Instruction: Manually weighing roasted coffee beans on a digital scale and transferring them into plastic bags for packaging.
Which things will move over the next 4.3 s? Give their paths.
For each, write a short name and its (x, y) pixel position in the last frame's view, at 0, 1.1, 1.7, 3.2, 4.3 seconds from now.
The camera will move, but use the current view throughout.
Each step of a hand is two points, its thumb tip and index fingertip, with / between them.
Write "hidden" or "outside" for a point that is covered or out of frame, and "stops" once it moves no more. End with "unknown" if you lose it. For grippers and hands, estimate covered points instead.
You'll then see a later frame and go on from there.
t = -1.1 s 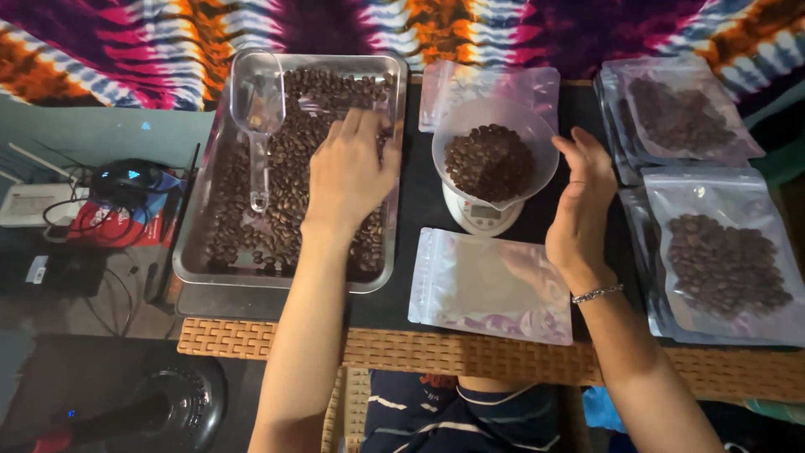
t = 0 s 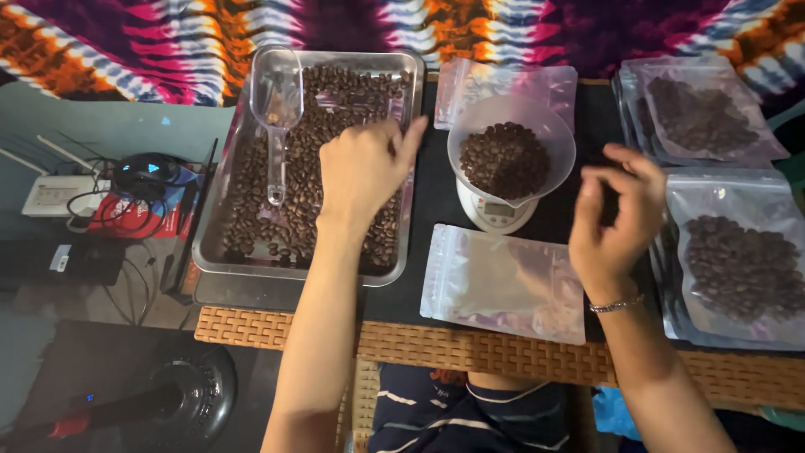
empty silver zip pouch: (506, 284) (516, 210) (503, 253) (496, 311) (490, 309)
left hand: (422, 125)/(389, 160) (379, 115)/(453, 111) (527, 207)/(517, 204) (520, 262)/(517, 235) (515, 256)/(520, 244)
right hand: (595, 177)/(590, 173) (570, 222)/(573, 214) (538, 180)/(541, 160) (510, 252)/(514, 260) (483, 240)/(474, 228)

